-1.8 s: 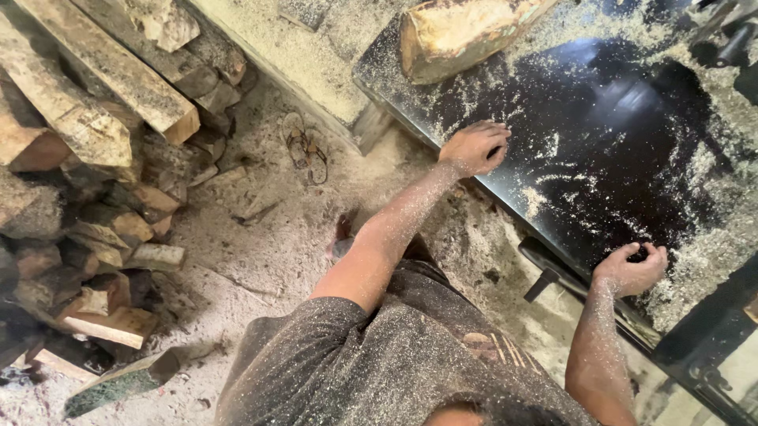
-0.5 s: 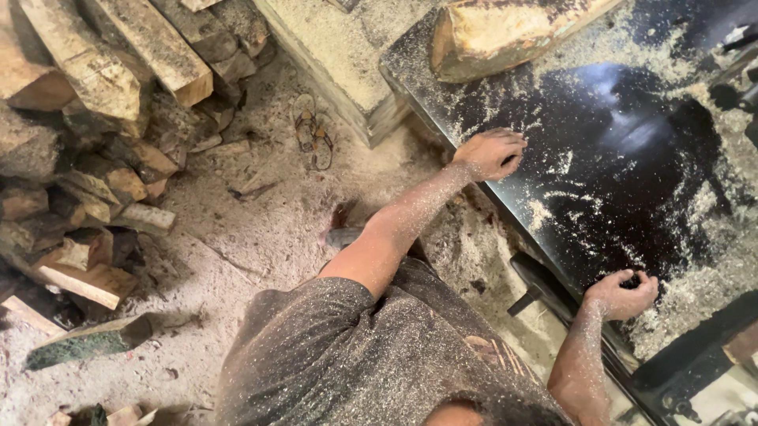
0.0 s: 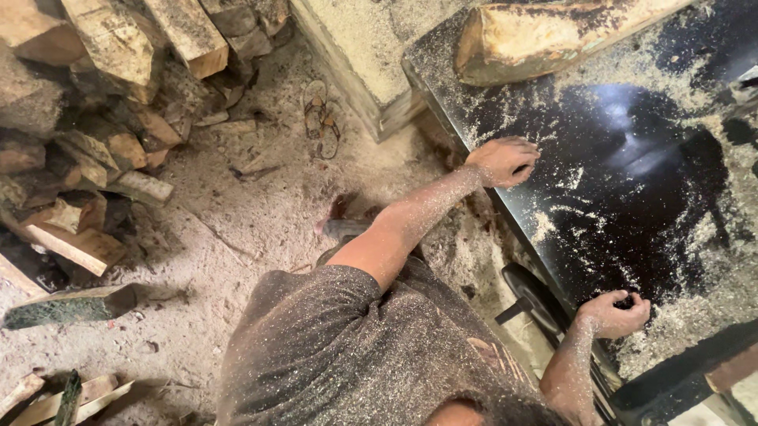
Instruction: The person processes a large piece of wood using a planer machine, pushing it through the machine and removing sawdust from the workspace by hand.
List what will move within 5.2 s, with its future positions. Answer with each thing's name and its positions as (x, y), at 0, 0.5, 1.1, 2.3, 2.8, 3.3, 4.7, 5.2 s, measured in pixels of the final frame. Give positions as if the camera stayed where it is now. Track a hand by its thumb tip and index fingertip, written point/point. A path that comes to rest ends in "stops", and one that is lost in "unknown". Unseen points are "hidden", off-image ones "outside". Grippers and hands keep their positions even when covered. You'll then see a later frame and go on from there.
left hand: (529, 169)/(530, 163) (531, 170)/(535, 161) (531, 170)/(537, 157) (529, 170)/(530, 164) (527, 169)/(531, 160) (525, 171)/(532, 158) (524, 173)/(528, 166) (519, 181)/(519, 176)
right hand: (630, 291)/(638, 292) (630, 291)/(640, 294) (632, 291)/(642, 293) (631, 289)/(640, 291) (629, 289)/(639, 290) (627, 291)/(635, 293) (622, 298)/(629, 300) (606, 305)/(614, 309)

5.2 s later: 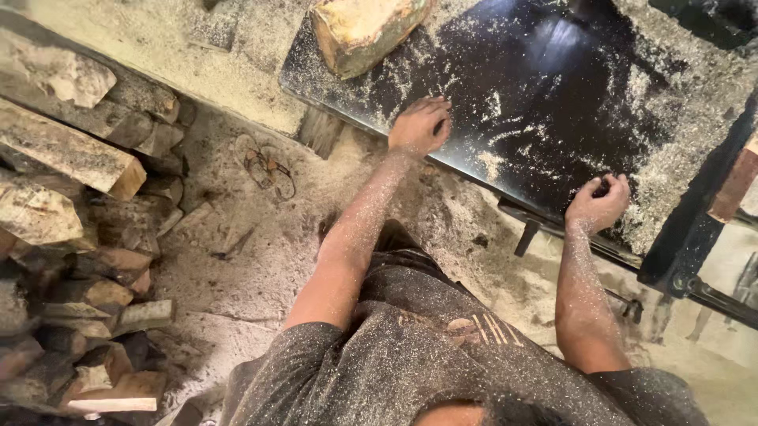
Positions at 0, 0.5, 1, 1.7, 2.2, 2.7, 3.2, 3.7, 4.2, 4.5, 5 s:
left hand: (446, 120)/(445, 115) (444, 117)/(444, 115) (445, 117)/(444, 116) (444, 115)/(444, 112) (446, 115)/(445, 112) (444, 113)/(443, 107) (443, 114)/(444, 111) (442, 120)/(441, 116) (436, 117)/(436, 112) (430, 111)/(430, 109) (424, 110)/(420, 88)
right hand: (599, 179)/(608, 178) (598, 175)/(607, 175) (597, 178)/(605, 177) (597, 176)/(605, 174) (598, 177)/(605, 175) (596, 174)/(604, 173) (598, 175)/(605, 174) (590, 180)/(599, 178) (587, 176)/(596, 173) (583, 170)/(591, 169) (575, 175)/(580, 171)

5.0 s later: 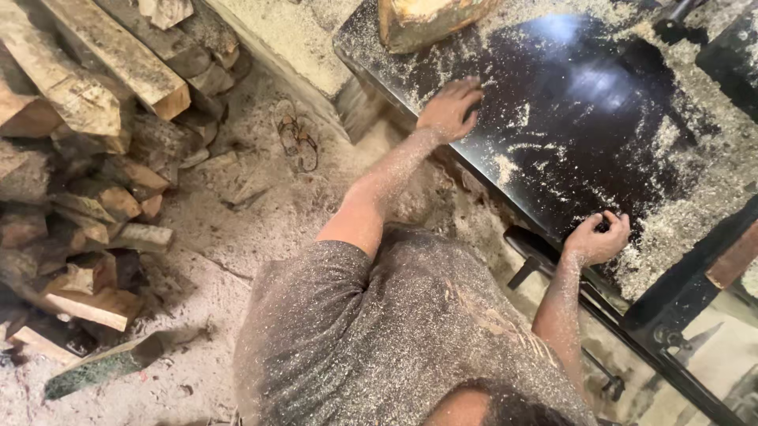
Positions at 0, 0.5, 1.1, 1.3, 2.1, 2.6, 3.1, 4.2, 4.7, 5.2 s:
left hand: (477, 112)/(479, 92) (468, 104)/(470, 79) (490, 138)/(499, 110) (490, 136)/(502, 116) (488, 126)/(491, 98) (478, 131)/(486, 108) (380, 97)/(370, 98) (464, 119)/(486, 94) (468, 74)/(463, 71) (464, 73)/(457, 74)
right hand: (600, 217)/(606, 214) (592, 214)/(598, 212) (626, 220)/(643, 223) (627, 215)/(644, 217) (560, 209)/(574, 206) (571, 209)/(577, 208) (569, 209)/(579, 208) (601, 221)/(611, 216) (624, 226)/(632, 225) (634, 217)/(637, 218)

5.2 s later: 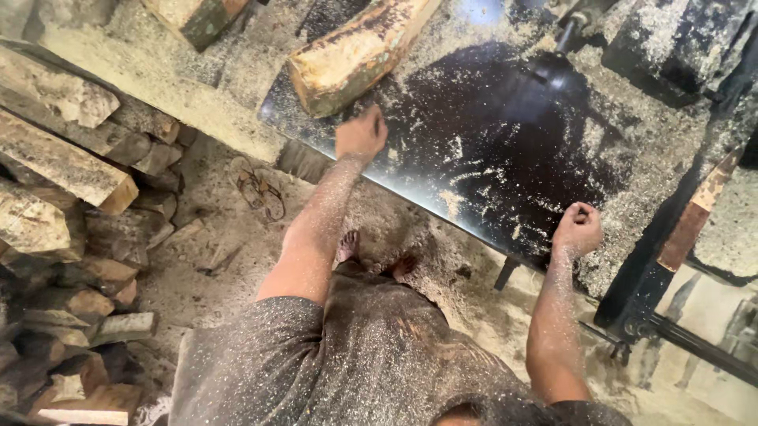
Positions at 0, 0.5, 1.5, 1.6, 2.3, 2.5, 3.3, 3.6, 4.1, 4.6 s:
left hand: (379, 118)/(374, 119) (408, 120)/(401, 113) (413, 115)/(401, 117) (413, 116)/(402, 117) (411, 112)/(400, 115) (408, 116)/(400, 112) (408, 114)/(397, 115) stops

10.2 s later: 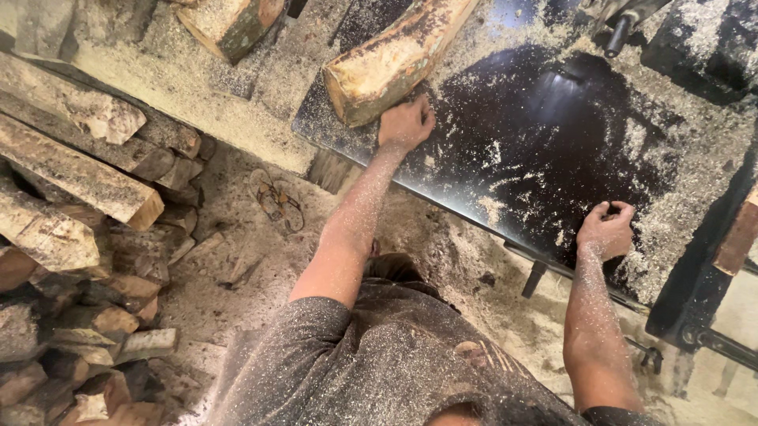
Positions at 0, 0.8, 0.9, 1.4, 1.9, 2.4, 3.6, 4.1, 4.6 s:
left hand: (431, 111)/(421, 115) (430, 111)/(420, 114) (431, 110)/(420, 115) (428, 113)/(420, 113) (424, 112)/(416, 107) (478, 200)/(482, 169) (523, 193)/(537, 181) (502, 164)/(508, 151) (501, 170)/(506, 158)
right hand: (606, 204)/(614, 208) (601, 203)/(610, 207) (602, 203)/(611, 207) (598, 207)/(608, 211) (586, 199)/(602, 202) (553, 194)/(560, 192) (600, 212)/(601, 217) (687, 238)/(733, 226) unknown

